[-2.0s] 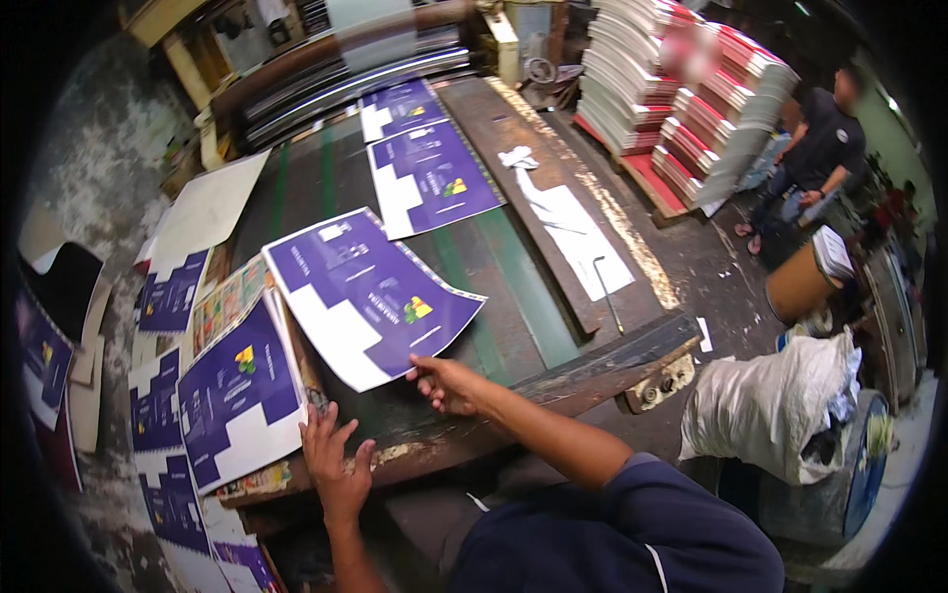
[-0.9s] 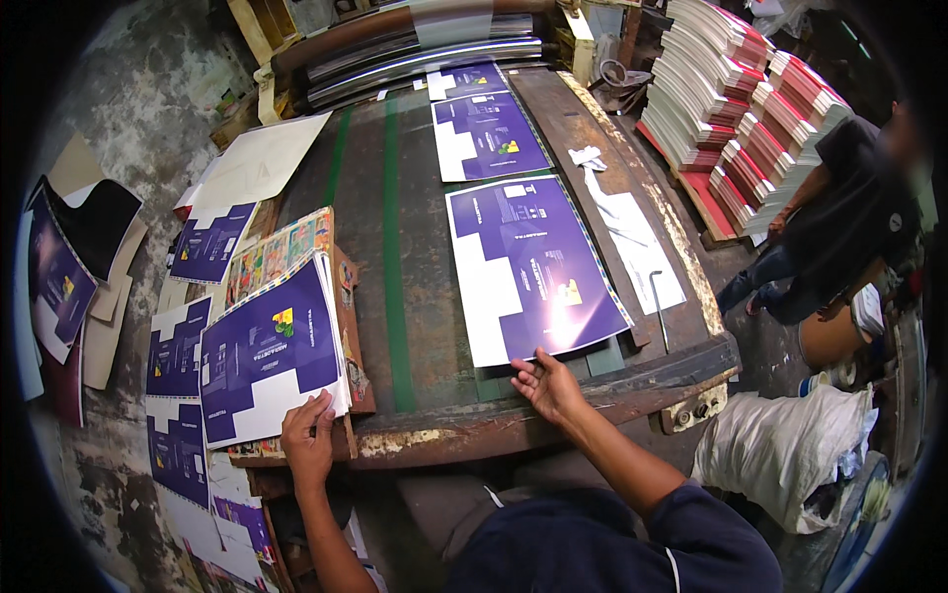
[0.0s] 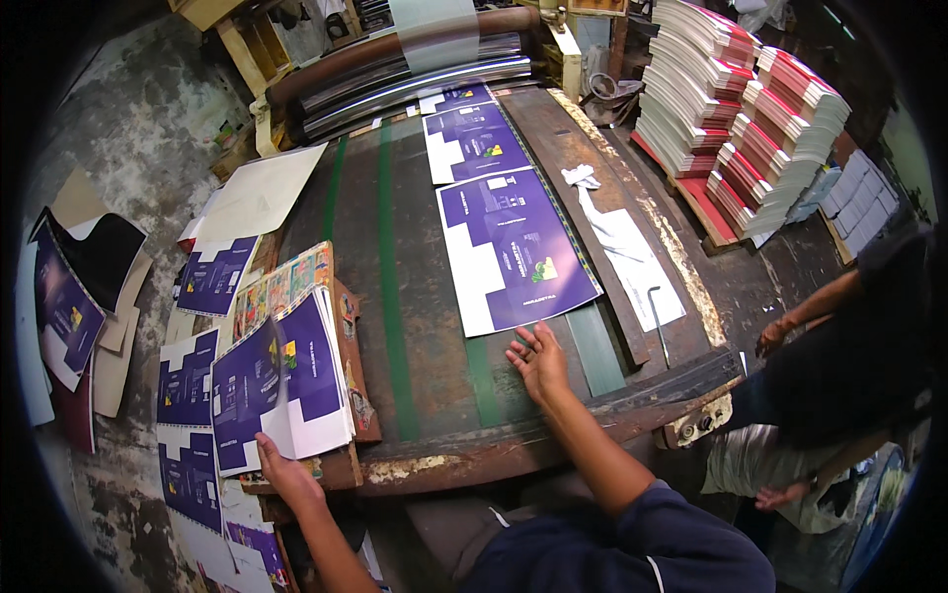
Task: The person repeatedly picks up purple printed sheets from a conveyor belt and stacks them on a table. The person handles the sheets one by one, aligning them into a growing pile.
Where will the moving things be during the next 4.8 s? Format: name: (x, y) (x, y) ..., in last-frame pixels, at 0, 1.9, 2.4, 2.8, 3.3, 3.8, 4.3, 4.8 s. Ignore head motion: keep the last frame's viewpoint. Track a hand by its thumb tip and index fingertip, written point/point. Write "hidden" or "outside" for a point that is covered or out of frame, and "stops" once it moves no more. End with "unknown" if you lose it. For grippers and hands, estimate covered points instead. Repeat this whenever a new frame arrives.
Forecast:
purple printed sheet: (256, 393) (554, 348) (541, 325) (485, 134) stops
right hand: (538, 327)/(533, 321) (590, 448)/(574, 449) (580, 437)/(595, 414) (548, 421)/(547, 393) (648, 392)/(652, 379) (718, 415)/(722, 416) (717, 415)/(721, 418) (568, 400)/(565, 392)

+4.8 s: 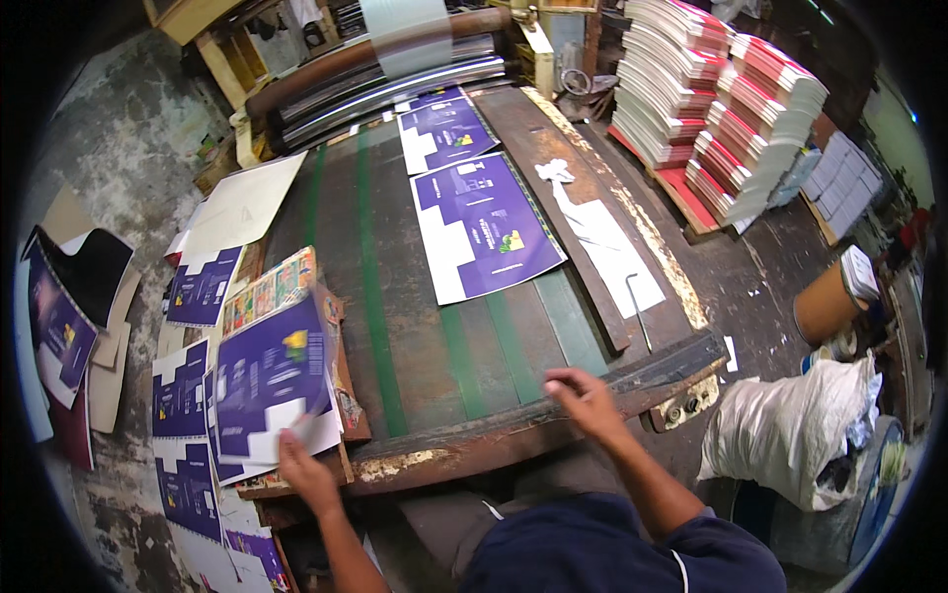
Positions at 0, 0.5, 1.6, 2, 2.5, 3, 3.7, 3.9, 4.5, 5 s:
purple printed sheet: (271, 378) (510, 349) (515, 293) (479, 183) stops
purple printed sheet: hidden (270, 394) (270, 394) (270, 394) (270, 394) (270, 394) (266, 372) (384, 316) (537, 352) (520, 305)
left hand: (283, 436)/(295, 427) (377, 445)/(338, 413) (339, 438)/(330, 428) (333, 446)/(326, 435) (314, 461)/(308, 452) (317, 463)/(309, 464) (303, 451)/(291, 449) (427, 443)/(423, 424) (350, 442)/(326, 419) (341, 438)/(332, 428)
right hand: (553, 387)/(550, 380) (541, 430)/(538, 434) (543, 377)/(539, 377) (598, 315)/(584, 315) (572, 151)/(578, 169) (550, 143)/(555, 158) (546, 178)/(547, 192) (472, 368)/(468, 381) (549, 435)/(542, 442) (546, 368)/(528, 383)

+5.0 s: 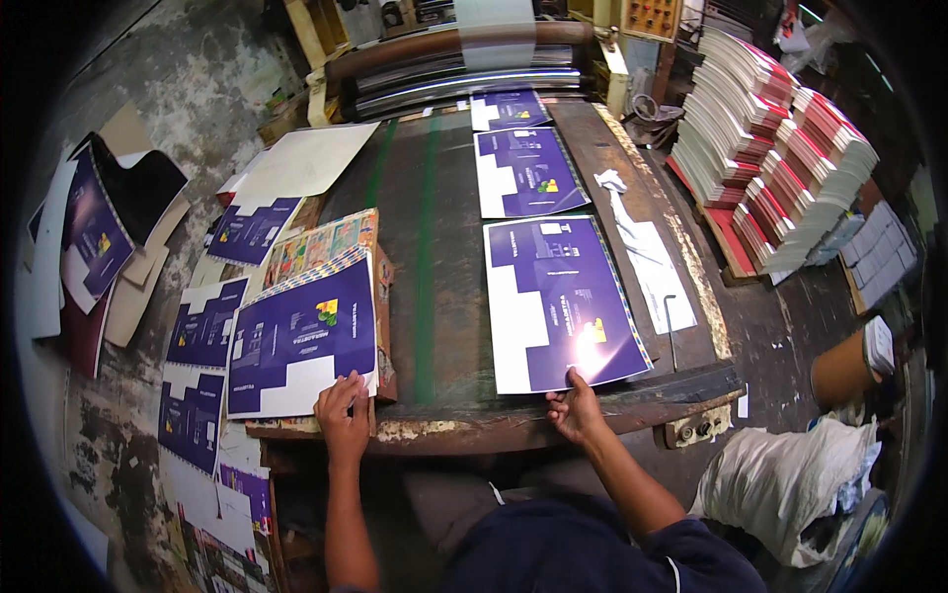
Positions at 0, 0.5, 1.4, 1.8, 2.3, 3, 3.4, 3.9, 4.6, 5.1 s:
purple printed sheet: (563, 301) (550, 268) (537, 109) stops
purple printed sheet: (304, 341) (289, 355) (550, 356) (568, 384) (565, 352) (565, 299) (562, 173) stops
left hand: (368, 393)/(361, 382) (375, 387)/(363, 377) (419, 422)/(390, 382) (374, 395)/(350, 366) (361, 389)/(355, 377) (350, 391)/(344, 380) (336, 405)/(333, 392) (336, 406)/(330, 398) (339, 404)/(330, 399) (332, 400)/(324, 393)
right hand: (573, 367)/(553, 378) (577, 334)/(569, 337) (564, 439)/(555, 444) (576, 475)/(562, 476) (583, 440)/(560, 449) (565, 409)/(575, 396) (665, 269)/(653, 272) (623, 185)/(625, 201) (617, 177)/(618, 191) (638, 190)/(637, 203)

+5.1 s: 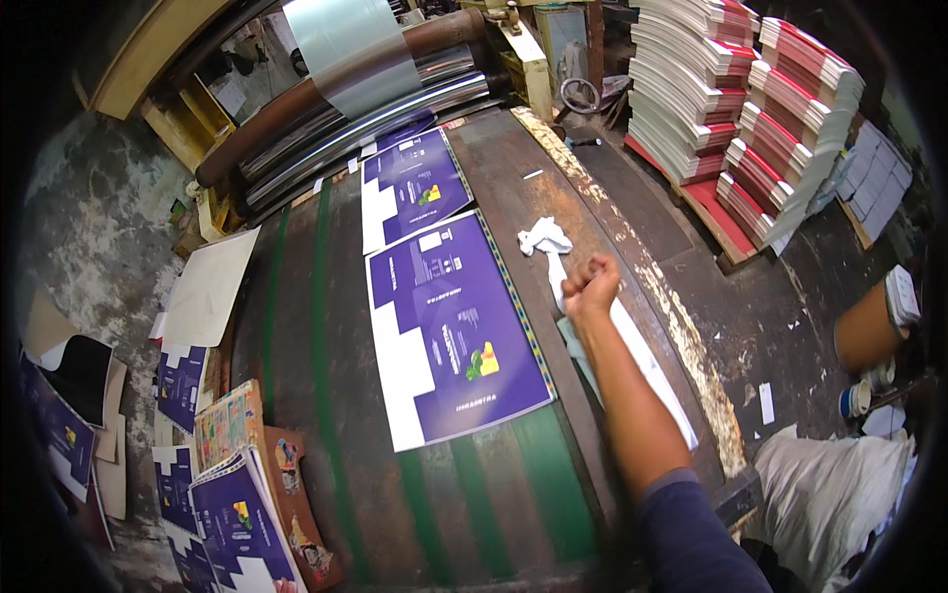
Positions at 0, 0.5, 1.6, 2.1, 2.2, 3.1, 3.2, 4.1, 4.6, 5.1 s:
purple printed sheet: (244, 531) (355, 486) (502, 456) (354, 216) stops
purple printed sheet: hidden (258, 557) (258, 557) (258, 557) (258, 557) (258, 557) (258, 557) (469, 536) (498, 505) (400, 325)
left hand: outside/(290, 589) outside (319, 590)/(312, 581) outside/(313, 586) outside/(315, 590) (310, 592)/(308, 586) (316, 592)/(313, 588) outside/(333, 591) outside/(316, 578) outside/(316, 583)
right hand: (597, 252)/(599, 274) (435, 574)/(441, 579) (527, 531)/(514, 535) (562, 539)/(571, 514) (611, 529)/(628, 501) (631, 511)/(638, 503) (628, 512)/(641, 493) (499, 582)/(492, 582) (538, 542)/(515, 551) (509, 533)/(516, 512)

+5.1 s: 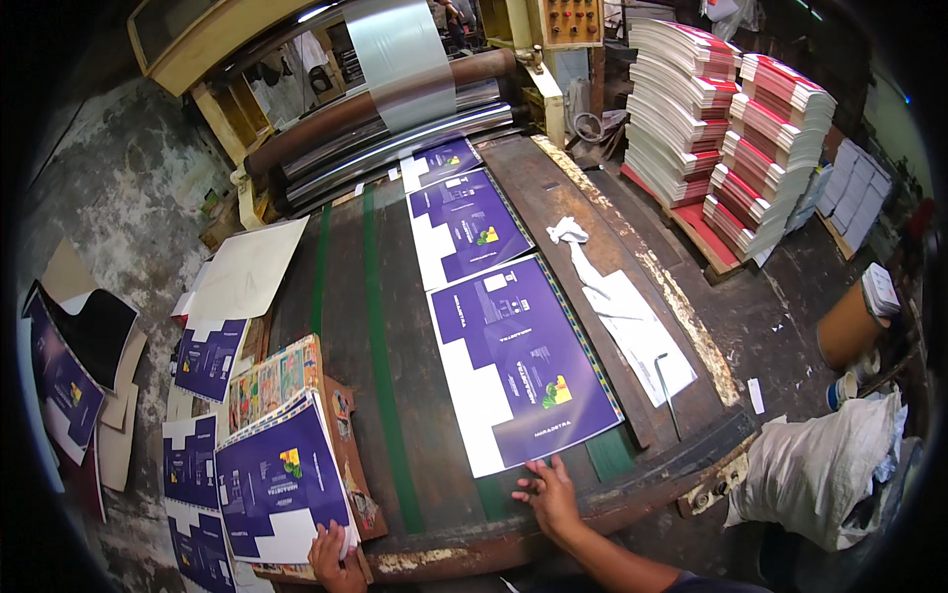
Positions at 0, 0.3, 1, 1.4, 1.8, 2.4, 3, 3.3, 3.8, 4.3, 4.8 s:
purple printed sheet: (281, 482) (281, 482) (281, 482) (281, 482) (274, 476) (536, 464) (526, 441) (513, 423) (462, 522) stops
purple printed sheet: hidden hidden hidden hidden hidden (273, 497) (273, 497) (273, 495) (314, 491) (544, 485) (561, 479)
left hand: (352, 547)/(340, 532) (358, 549)/(336, 533) outside (372, 591)/(336, 563) (320, 540)/(318, 527) (374, 537)/(325, 508) (346, 534)/(339, 523) (348, 525)/(341, 519) (382, 548)/(380, 537) (377, 538)/(325, 502) (362, 539)/(340, 517)
right hand: (541, 462)/(543, 450) (456, 260)/(473, 274) (433, 197)/(435, 192) (439, 208)/(452, 189) (505, 297)/(517, 294) (540, 513)/(533, 518) (555, 453)/(533, 470) (553, 427)/(530, 439) (519, 446)/(500, 448) (573, 549)/(560, 556) (596, 540)/(570, 555)

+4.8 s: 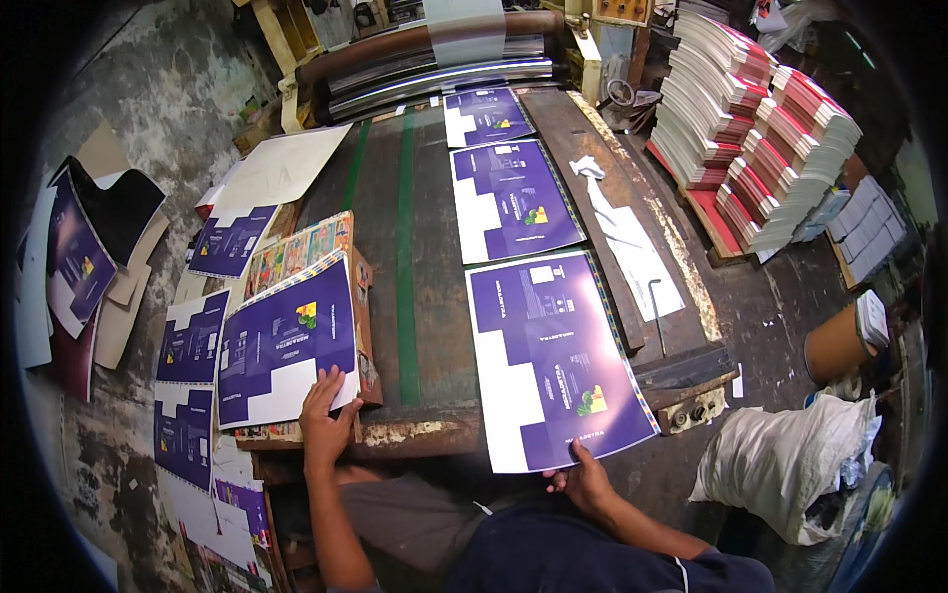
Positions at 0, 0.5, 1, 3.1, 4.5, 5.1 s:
purple printed sheet: (555, 360) (547, 319) (536, 284) (481, 87) stops
purple printed sheet: (287, 344) (287, 344) (287, 344) (574, 354) (500, 127) (500, 127)
left hand: (359, 399)/(342, 376) (349, 393)/(341, 378) (331, 388)/(332, 379) (495, 414)/(468, 396) (449, 273)/(423, 243) (343, 405)/(332, 382)
right hand: (579, 439)/(552, 454) (573, 394)/(543, 404) (557, 365)/(535, 371) (567, 458)/(545, 467) (572, 390)/(547, 390) (554, 350)/(531, 349)

